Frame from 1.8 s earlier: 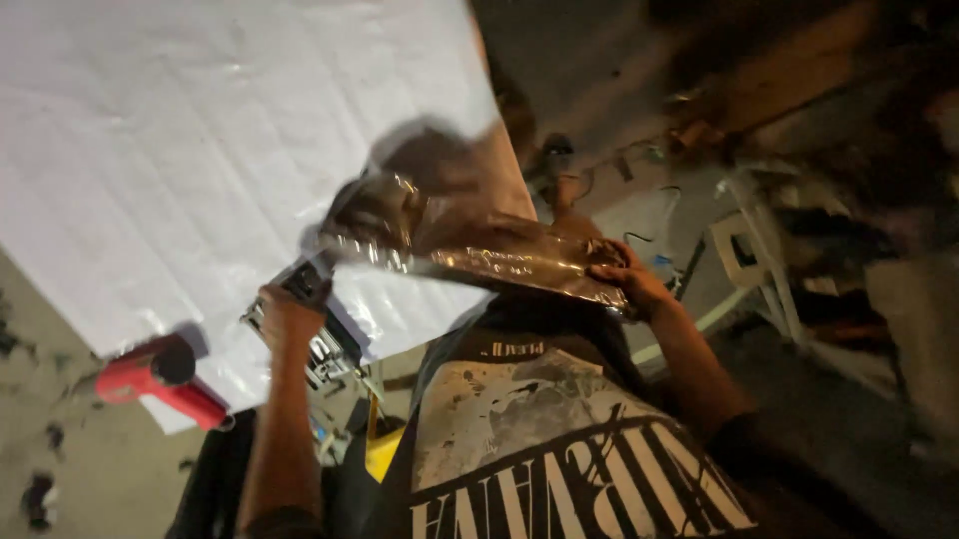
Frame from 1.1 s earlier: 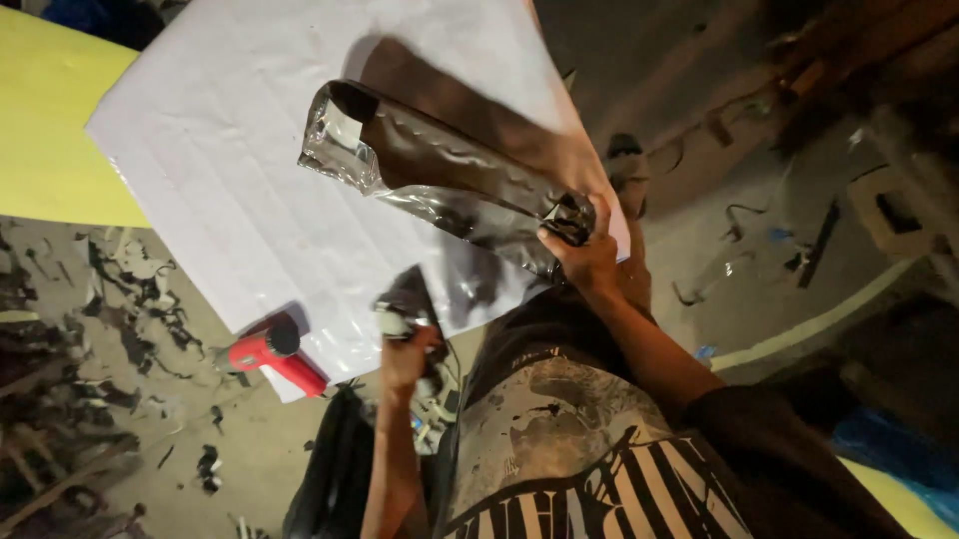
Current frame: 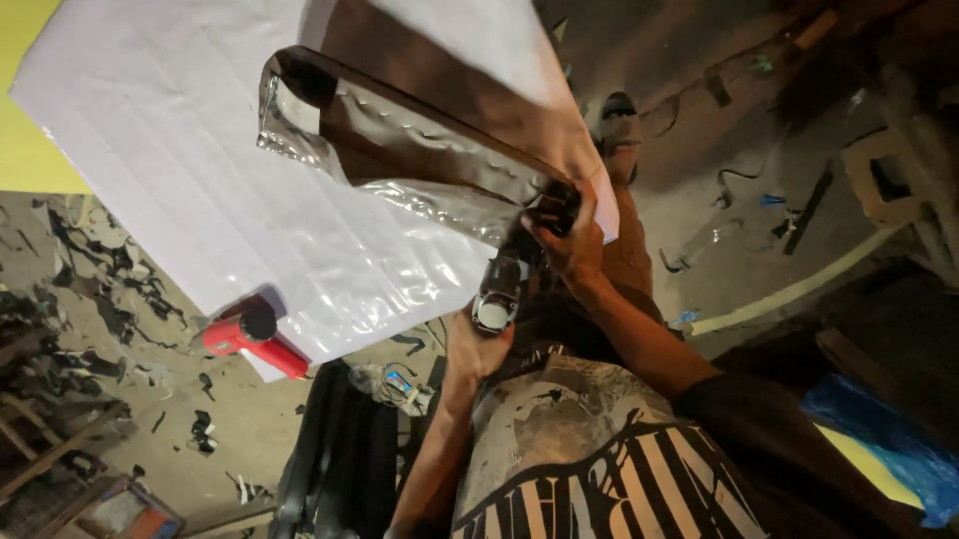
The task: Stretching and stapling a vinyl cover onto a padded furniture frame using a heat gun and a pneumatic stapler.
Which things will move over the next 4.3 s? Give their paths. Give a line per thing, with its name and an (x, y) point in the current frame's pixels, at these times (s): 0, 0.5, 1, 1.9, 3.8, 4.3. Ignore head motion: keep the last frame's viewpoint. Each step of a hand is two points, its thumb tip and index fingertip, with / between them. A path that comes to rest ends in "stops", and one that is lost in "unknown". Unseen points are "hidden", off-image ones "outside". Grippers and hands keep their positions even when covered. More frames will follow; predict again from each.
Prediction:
brown vinyl-covered padded panel: (417, 142) (411, 140) (409, 159) (527, 190) (481, 161) (464, 157)
gray pneumatic stapler: (502, 292) (524, 301) (428, 310) (370, 280) stops
left hand: (505, 315)/(497, 301) (535, 327)/(518, 310) (443, 333)/(409, 314) (396, 117)/(382, 99) (384, 100)/(375, 102) (362, 101)/(360, 97)
right hand: (526, 217)/(579, 182) (533, 212)/(581, 180) (528, 209)/(576, 157) (574, 195)/(560, 139) (439, 105)/(469, 105) (390, 149)/(449, 142)

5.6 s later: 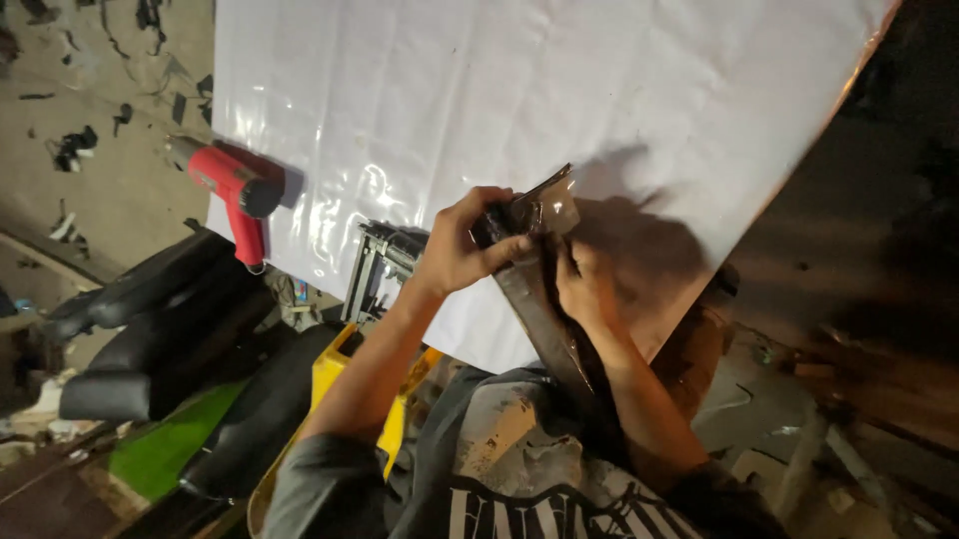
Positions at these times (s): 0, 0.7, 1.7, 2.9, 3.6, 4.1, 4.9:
brown vinyl-covered padded panel: (557, 319) (569, 314) (521, 343) (546, 336) (667, 302) (637, 294) (657, 267)
gray pneumatic stapler: (387, 266) (387, 266) (389, 302) (468, 388) (406, 353) (434, 270) (451, 292)
left hand: (530, 238)/(516, 193) (523, 232)/(497, 208) (393, 332)/(378, 304) (473, 420)/(467, 415) (415, 390)/(398, 356) (470, 300)/(427, 259) (611, 321)/(576, 264)
right hand: (560, 247)/(563, 262) (587, 238)/(595, 226) (501, 261)/(518, 274) (492, 259)/(517, 280) (675, 207)/(654, 215) (667, 185)/(653, 192) (785, 220)/(752, 209)

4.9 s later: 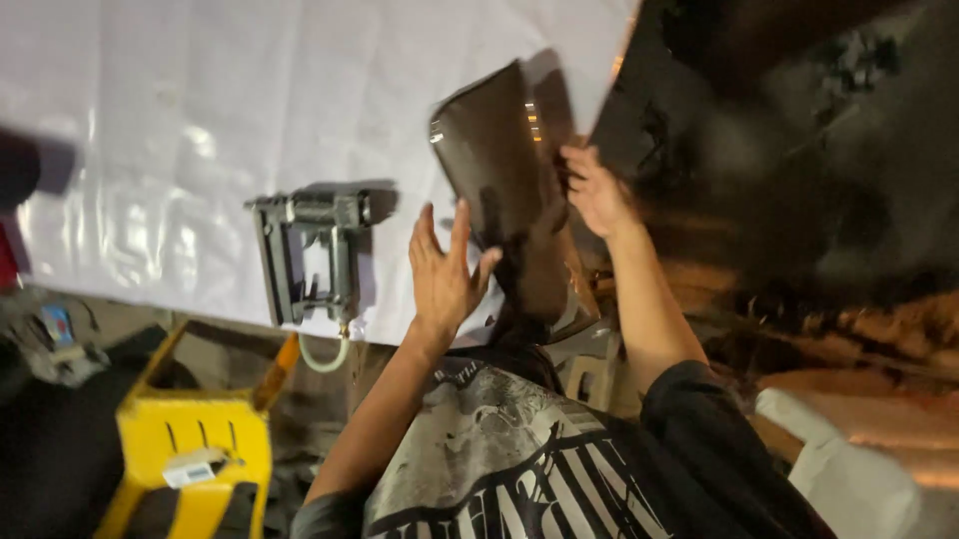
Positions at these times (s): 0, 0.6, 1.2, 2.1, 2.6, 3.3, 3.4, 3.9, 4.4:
brown vinyl-covered padded panel: (512, 202) (525, 203) (484, 233) (489, 250) (478, 253) (462, 231) (456, 224) (439, 237) (432, 260)
gray pneumatic stapler: (312, 255) (312, 255) (312, 255) (312, 255) (312, 255) (312, 255) (312, 255) (312, 255) (281, 264)
left hand: (496, 249)/(458, 201) (507, 221)/(483, 170) (502, 280)/(502, 211) (486, 272)/(476, 230) (481, 201)/(489, 166) (411, 168)/(392, 129) (413, 157)/(394, 131) (343, 147)/(334, 139) (326, 295)/(265, 251)
right hand: (599, 146)/(571, 144) (532, 290)/(576, 261) (472, 280)/(499, 250) (487, 249)/(476, 243) (483, 245)/(483, 233) (418, 146)/(424, 177) (412, 147)/(423, 176) (398, 158)/(414, 173) (372, 180)/(396, 183)

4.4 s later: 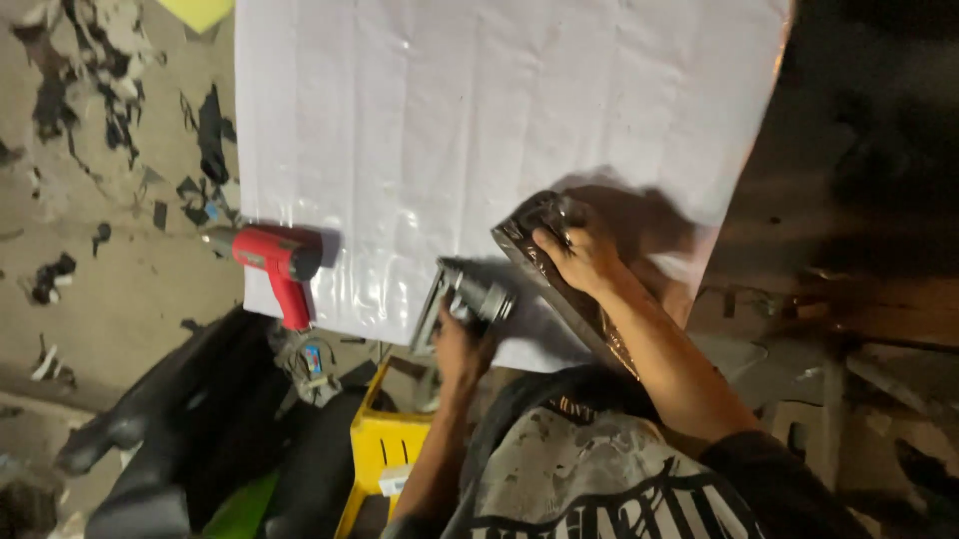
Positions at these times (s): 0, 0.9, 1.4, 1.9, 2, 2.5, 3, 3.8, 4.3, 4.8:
brown vinyl-covered padded panel: (587, 296) (632, 340) (627, 337) (616, 328) (632, 315) (676, 292) (642, 295) (644, 294) (642, 281) (633, 220)
gray pneumatic stapler: (462, 307) (481, 332) (467, 346) (430, 262) stops
left hand: (497, 331)/(449, 297) (497, 361)/(487, 356) (482, 368)/(471, 366) (570, 310)/(559, 263) (593, 297)/(580, 260) (567, 201)/(550, 213) (482, 298)/(487, 300) (494, 299)/(479, 294) (493, 286)/(489, 300) (549, 336)/(523, 334)
right hand: (529, 231)/(550, 230) (531, 275)/(552, 285) (534, 280)/(553, 284) (565, 266)/(583, 268) (597, 257)/(601, 252) (876, 266)/(798, 274) (819, 215)/(810, 217) (668, 272)/(668, 233) (788, 197)/(798, 205) (783, 168)/(807, 157)

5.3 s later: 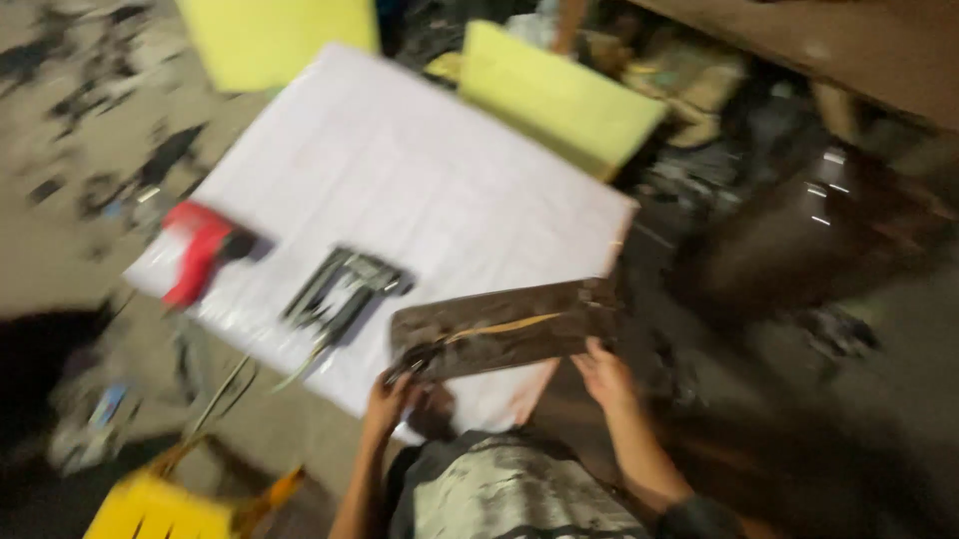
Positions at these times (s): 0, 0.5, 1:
left hand: (408, 371)/(407, 364) (413, 392)/(410, 400) outside
right hand: (591, 341)/(591, 334) (525, 383)/(523, 386) (507, 464)/(514, 461)

